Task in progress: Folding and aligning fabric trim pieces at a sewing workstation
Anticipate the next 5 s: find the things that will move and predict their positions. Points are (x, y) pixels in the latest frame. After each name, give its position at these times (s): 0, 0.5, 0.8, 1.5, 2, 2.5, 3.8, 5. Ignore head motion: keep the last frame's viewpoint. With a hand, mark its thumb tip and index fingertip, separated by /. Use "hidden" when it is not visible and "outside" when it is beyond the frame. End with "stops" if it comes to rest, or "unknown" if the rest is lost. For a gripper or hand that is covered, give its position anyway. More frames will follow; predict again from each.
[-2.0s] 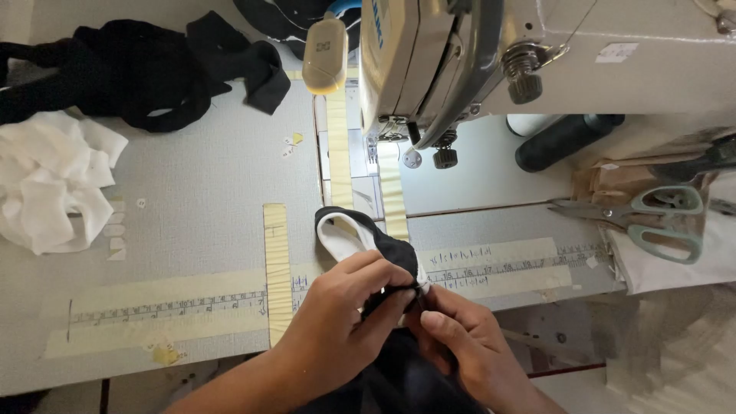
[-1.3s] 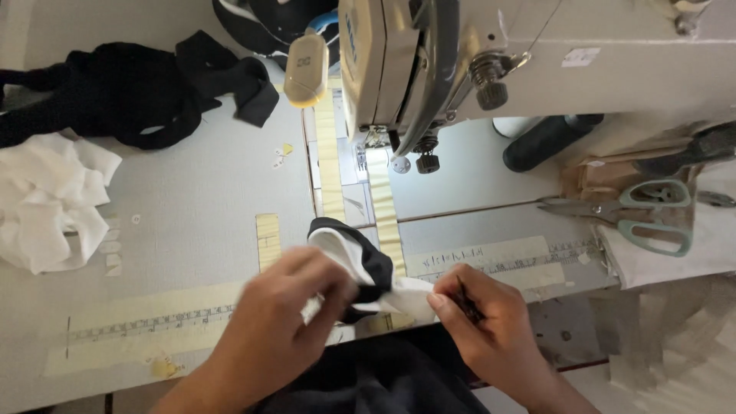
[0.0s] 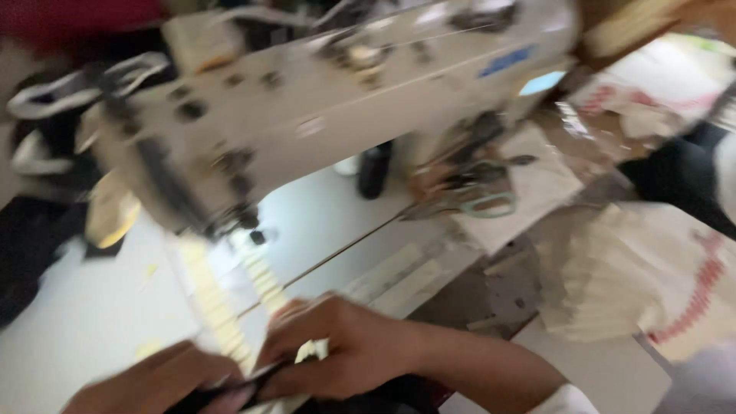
black and white fabric trim loop: (247, 385) (183, 380) (232, 359) (207, 324) (205, 318) (210, 310) (216, 309) (222, 295)
left hand: (241, 368)/(243, 368) (173, 343)/(173, 344) (208, 294)/(193, 285) (226, 302)/(220, 285) (260, 319)/(222, 271) (236, 298)/(223, 257) (245, 289)/(226, 247) (238, 277)/(224, 244)
right hand: (269, 388)/(257, 372) (281, 394)/(281, 403) (292, 333)/(286, 317) (261, 360)/(251, 351) (266, 358)/(260, 357) (271, 330)/(250, 322) (262, 337)/(247, 327) (269, 319)/(254, 311)

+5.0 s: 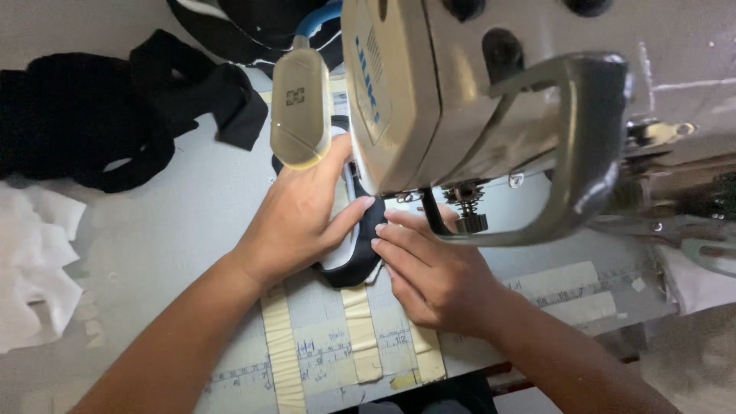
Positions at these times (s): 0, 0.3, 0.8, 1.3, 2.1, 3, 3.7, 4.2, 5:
black and white fabric trim loop: (345, 213) (330, 207) (316, 242) (391, 282) (360, 273) (353, 270) (346, 273) (345, 277) (353, 285)
left hand: (366, 195)/(361, 148) (266, 206)/(303, 184) (243, 357)/(282, 305) (408, 411)/outside (342, 225)/(363, 207) (357, 321)/(370, 308) (358, 361)/(362, 353) (369, 377)/(363, 362) (391, 398)/(359, 407)
right hand: (394, 262)/(377, 244) (398, 261)/(379, 242) (449, 293)/(424, 268) (423, 403)/(409, 373) (405, 381)/(396, 369) (397, 366)/(385, 354) (398, 378)/(381, 357) (401, 385)/(385, 369) (389, 387)/(378, 363)

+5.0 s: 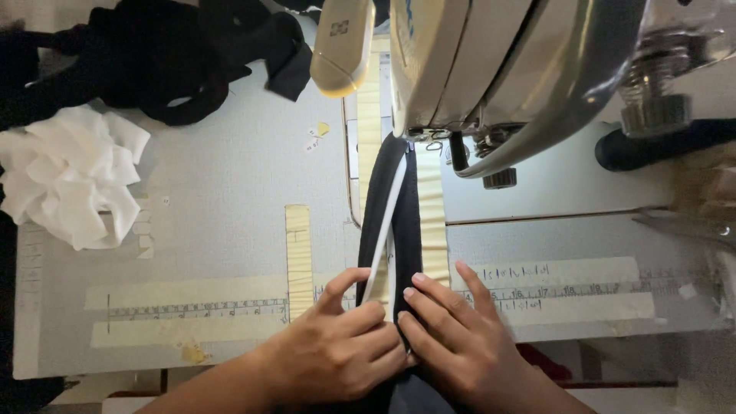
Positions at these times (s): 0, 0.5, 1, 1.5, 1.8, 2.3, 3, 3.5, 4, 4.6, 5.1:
black and white fabric trim loop: (389, 241) (387, 233) (387, 231) (388, 233) (390, 234) (389, 234) (390, 235) (385, 238) (378, 239) (383, 226) (379, 196)
left hand: (414, 348)/(382, 354) (403, 337)/(389, 324) (402, 284)/(397, 235) (390, 216)/(382, 207) (395, 211)/(392, 198) (403, 220)/(411, 190) (406, 320)/(382, 312) (396, 252)/(398, 231) (385, 280)/(411, 257) (388, 254)/(414, 233) (396, 234)/(410, 214)
right hand: (413, 340)/(404, 320) (420, 339)/(408, 320) (419, 338)/(411, 327) (420, 336)/(412, 329) (417, 336)/(411, 328) (416, 333)/(412, 329) (419, 347)/(410, 328) (418, 343)/(410, 333) (415, 343)/(407, 334) (427, 308)/(413, 307) (421, 279)/(408, 272)

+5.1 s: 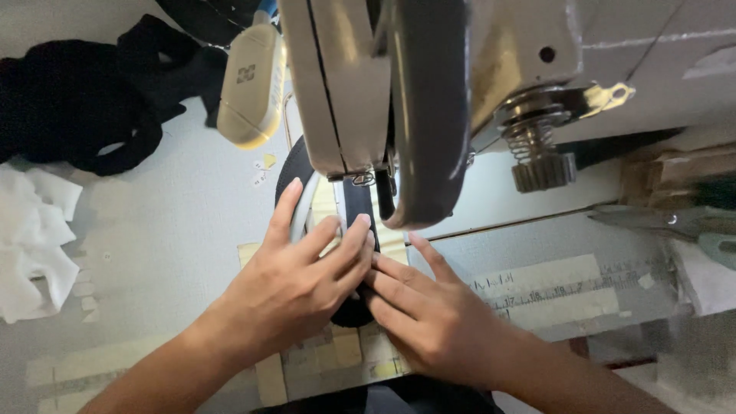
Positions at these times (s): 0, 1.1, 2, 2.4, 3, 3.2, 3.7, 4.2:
black and white fabric trim loop: (333, 228) (331, 223) (335, 242) (328, 245) (345, 240) (359, 237) (371, 244) (376, 232)
left hand: (354, 266)/(368, 243) (349, 214)/(358, 187) (322, 193)/(319, 166) (310, 207)/(321, 161) (339, 183)/(335, 153) (354, 158)/(362, 128) (398, 133)/(400, 131) (395, 170)/(396, 169)
right hand: (384, 311)/(372, 303) (384, 315)/(367, 306) (385, 333)/(371, 319) (377, 333)/(365, 324) (402, 326)/(388, 316) (413, 323)/(398, 312) (416, 307)/(407, 307) (417, 304)/(405, 301)

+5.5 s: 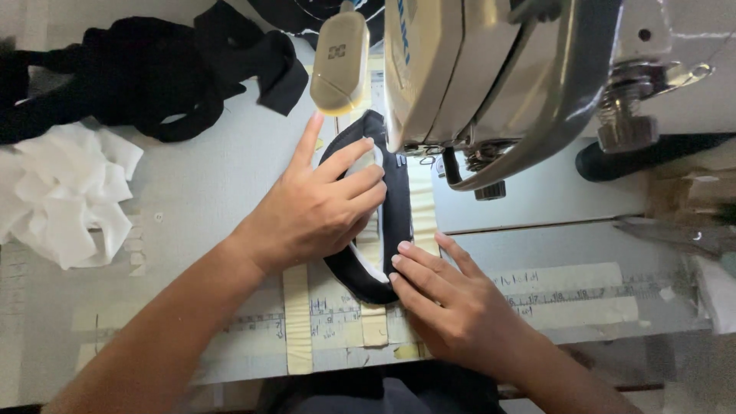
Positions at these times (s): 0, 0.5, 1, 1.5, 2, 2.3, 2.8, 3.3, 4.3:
black and white fabric trim loop: (368, 210) (367, 211) (362, 213) (364, 213) (353, 190) (346, 211) (360, 229) (359, 222) (363, 224)
left hand: (372, 197)/(372, 194) (363, 196)/(368, 188) (379, 264)/(387, 256) (384, 281)/(386, 272) (348, 274)/(376, 247) (342, 291)/(350, 286) (398, 299)/(388, 294) (381, 262)/(386, 249) (369, 203)/(357, 208)
right hand: (408, 298)/(395, 287) (408, 300)/(395, 289) (410, 311)/(398, 297) (410, 298)/(397, 287) (407, 266)/(390, 245) (411, 254)/(388, 236) (397, 305)/(397, 293) (402, 287)/(396, 282) (396, 294)/(392, 280)

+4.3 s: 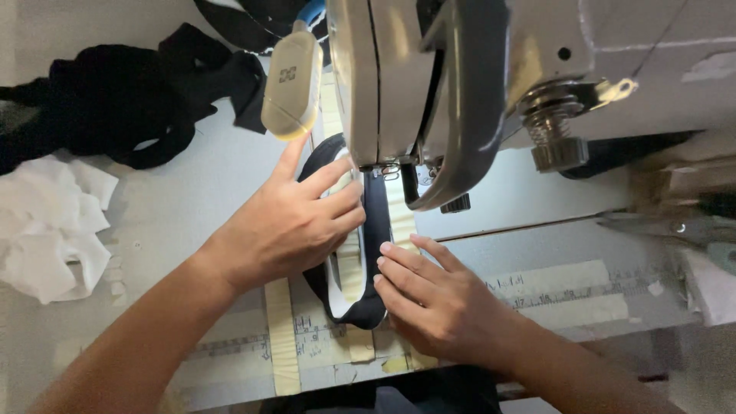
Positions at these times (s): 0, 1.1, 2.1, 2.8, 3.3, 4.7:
black and white fabric trim loop: (347, 232) (343, 209) (336, 194) (319, 155) (342, 300) (333, 225)
left hand: (351, 211)/(340, 216) (371, 256)/(378, 249) (369, 233)/(380, 218) (381, 212)/(371, 174) (286, 248)/(283, 242) (280, 198)/(289, 171)
right hand: (383, 302)/(379, 287) (397, 300)/(387, 287) (398, 267)/(393, 247) (400, 246)/(407, 210) (415, 246)/(409, 225) (388, 207)/(380, 185)

